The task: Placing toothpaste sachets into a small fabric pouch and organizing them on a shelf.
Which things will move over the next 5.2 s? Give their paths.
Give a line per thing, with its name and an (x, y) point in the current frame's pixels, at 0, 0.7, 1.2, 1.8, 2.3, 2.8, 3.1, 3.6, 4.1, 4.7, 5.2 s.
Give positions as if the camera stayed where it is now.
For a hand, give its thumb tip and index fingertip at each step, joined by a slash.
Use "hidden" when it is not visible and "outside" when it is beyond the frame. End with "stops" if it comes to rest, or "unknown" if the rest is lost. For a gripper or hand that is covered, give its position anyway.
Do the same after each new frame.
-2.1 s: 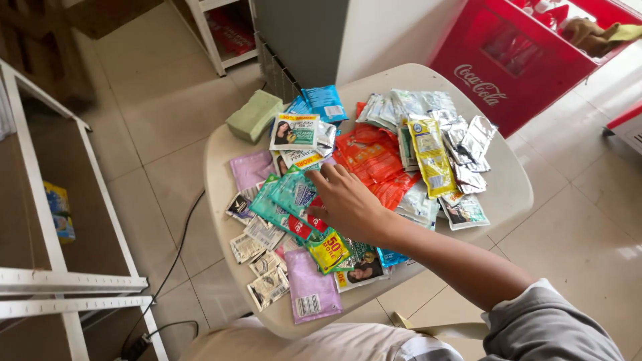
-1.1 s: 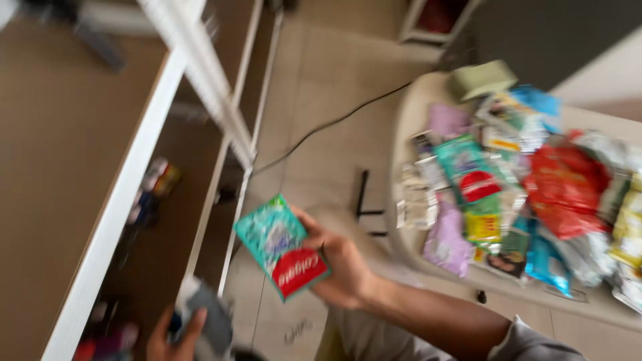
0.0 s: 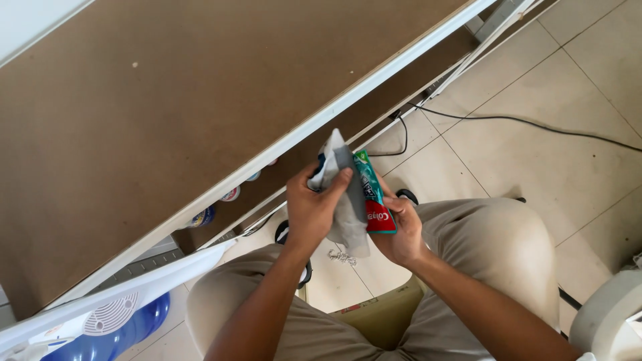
teal and red Colgate sachet: (373, 195) (370, 206) (367, 206) (373, 209) (379, 206) (384, 202) (376, 164) (368, 165) (380, 168) (388, 181) (382, 178)
gray and navy fabric pouch: (341, 191) (345, 171) (342, 170) (353, 172) (365, 178) (370, 181) (386, 195) (387, 196) (389, 206) (368, 195) (370, 195)
left hand: (362, 175)/(350, 177) (351, 182)/(354, 167) (336, 185)/(346, 161) (348, 202)/(363, 177) (352, 208)/(379, 185) (354, 210)/(387, 186) (367, 218)/(403, 202) (364, 217)/(398, 208) (360, 226)/(394, 215) (378, 204)/(374, 188) (357, 211)/(377, 197)
right hand: (386, 200)/(365, 163) (379, 202)/(358, 167) (378, 202)/(352, 169) (398, 180)/(359, 180) (422, 166)/(360, 176) (431, 162)/(367, 175) (432, 158)/(374, 159) (430, 157)/(373, 139) (440, 161)/(386, 138) (408, 175)/(378, 179) (412, 182)/(385, 182)

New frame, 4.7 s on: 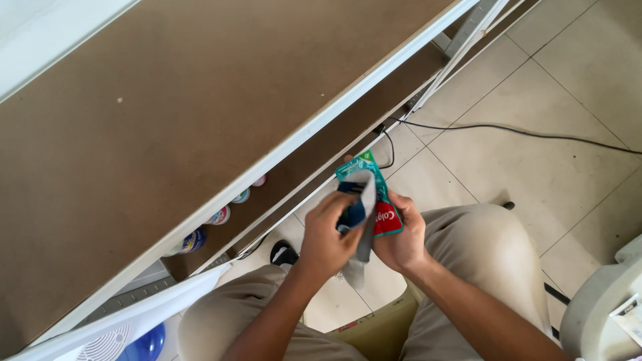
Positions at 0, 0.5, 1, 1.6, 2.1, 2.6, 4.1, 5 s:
teal and red Colgate sachet: (376, 195) (370, 192) (376, 199) (368, 212) (357, 223) (363, 222) (365, 182) (364, 214)
gray and navy fabric pouch: (358, 209) (360, 209) (355, 208) (328, 185) (331, 180) (339, 183) (379, 218) (312, 185)
left hand: (368, 217)/(363, 202) (348, 225)/(366, 211) (361, 216)/(360, 203) (322, 203)/(333, 185) (320, 215)/(339, 185) (332, 219)/(348, 190) (360, 230)/(388, 225) (311, 184)/(314, 173)
right hand: (395, 187)/(366, 193) (399, 194)/(373, 196) (395, 200)/(367, 192) (387, 209)/(364, 208) (377, 211)/(354, 213) (381, 211)/(357, 211) (420, 178)/(366, 162) (384, 209)/(368, 205)

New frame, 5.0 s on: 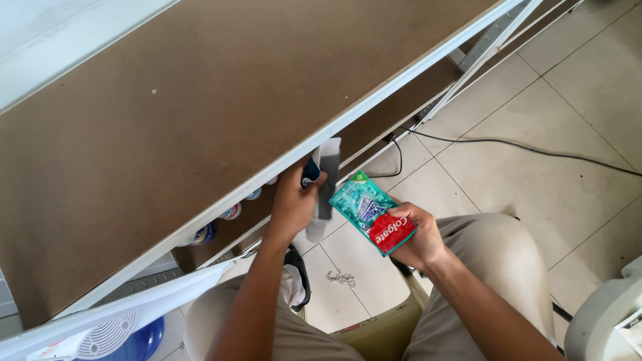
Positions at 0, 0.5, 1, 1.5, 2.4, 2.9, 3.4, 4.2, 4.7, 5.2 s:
teal and red Colgate sachet: (372, 213) (370, 197) (368, 182) (380, 214) (382, 226) (382, 230) (385, 228) (373, 187) (370, 183) (388, 185)
gray and navy fabric pouch: (322, 183) (331, 160) (378, 205) (349, 191) (367, 195) (368, 196) (370, 195) (382, 210) (385, 213) (391, 225)
left hand: (322, 181)/(324, 171) (336, 194)/(338, 172) (381, 224)/(383, 210) (361, 188)/(354, 185) (357, 224)/(380, 200) (357, 226)/(379, 199) (355, 229)/(383, 201) (375, 220)/(392, 216) (374, 227)/(392, 219) (378, 248)/(394, 226)
right hand: (392, 209)/(376, 204) (391, 176)/(375, 172) (404, 188)/(373, 187) (387, 206)/(368, 170) (409, 188)/(370, 193) (405, 178)/(361, 188) (421, 178)/(366, 189) (421, 182)/(375, 161) (421, 179)/(380, 157) (415, 191)/(394, 147)

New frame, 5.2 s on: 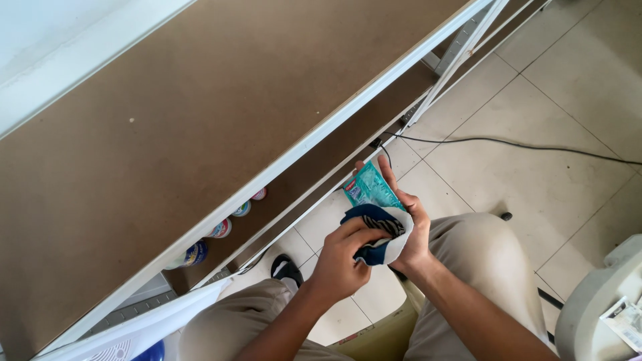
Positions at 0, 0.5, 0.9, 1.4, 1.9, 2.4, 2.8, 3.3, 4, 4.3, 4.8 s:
teal and red Colgate sachet: (373, 194) (372, 195) (364, 218) (374, 215) (361, 227) (363, 196) (365, 199) (354, 201) (364, 228) (376, 215) (371, 196)
gray and navy fabric pouch: (380, 233) (372, 231) (331, 197) (343, 213) (331, 184) (367, 228) (360, 230) (380, 236) (331, 193) (352, 202) (385, 226)
left hand: (370, 257)/(383, 233) (382, 238)/(377, 227) (344, 190)/(334, 192) (355, 202)/(344, 205) (329, 201)/(337, 187) (374, 235)/(372, 220) (373, 220)/(364, 222) (375, 252)/(387, 229) (324, 207)/(334, 181) (344, 224)/(353, 201) (367, 247)/(385, 228)
right hand: (399, 197)/(376, 156) (395, 210)/(377, 157) (377, 225)/(353, 174) (390, 217)/(359, 179) (380, 214)/(350, 206) (403, 188)/(359, 168) (390, 195)/(363, 159) (394, 188)/(350, 167) (375, 214)/(348, 204) (392, 207)/(360, 177) (413, 191)/(370, 162)

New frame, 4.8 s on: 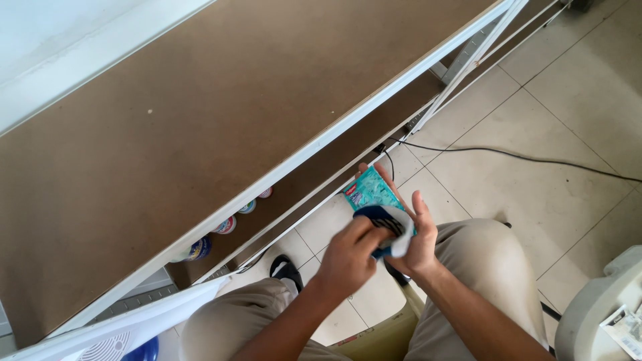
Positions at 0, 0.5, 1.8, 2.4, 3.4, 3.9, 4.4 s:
teal and red Colgate sachet: (374, 199) (377, 218) (326, 192) outside outside outside hidden
gray and navy fabric pouch: (386, 230) (322, 204) (368, 236) (367, 193) hidden hidden (380, 213)
left hand: (367, 249)/(386, 231) (325, 191)/(325, 197) (361, 199)/(358, 187) (376, 200)/(375, 180) unknown
right hand: (416, 195)/(374, 165) (400, 208)/(373, 185) (413, 175)/(393, 142) outside outside outside outside

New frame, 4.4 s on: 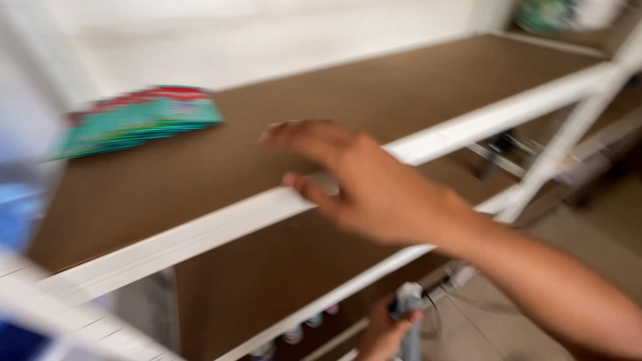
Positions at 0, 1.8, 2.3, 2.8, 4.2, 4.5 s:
teal and red Colgate sachet: hidden (570, 359) (424, 302) (380, 302) (377, 303) (375, 308)
gray and navy fabric pouch: (407, 316) (326, 298) (372, 316) (356, 299) (357, 274) (360, 273)
left hand: (417, 317)/(414, 300) (330, 313)/(330, 299) (376, 308)/(373, 296) (363, 285)/(357, 288) (354, 292)/(360, 271) (355, 298)/(364, 274)
right hand: (292, 184)/(271, 144) outside/(573, 337) (434, 313)/(422, 282) (379, 307)/(363, 275) (398, 281)/(366, 279) (398, 283)/(366, 282)

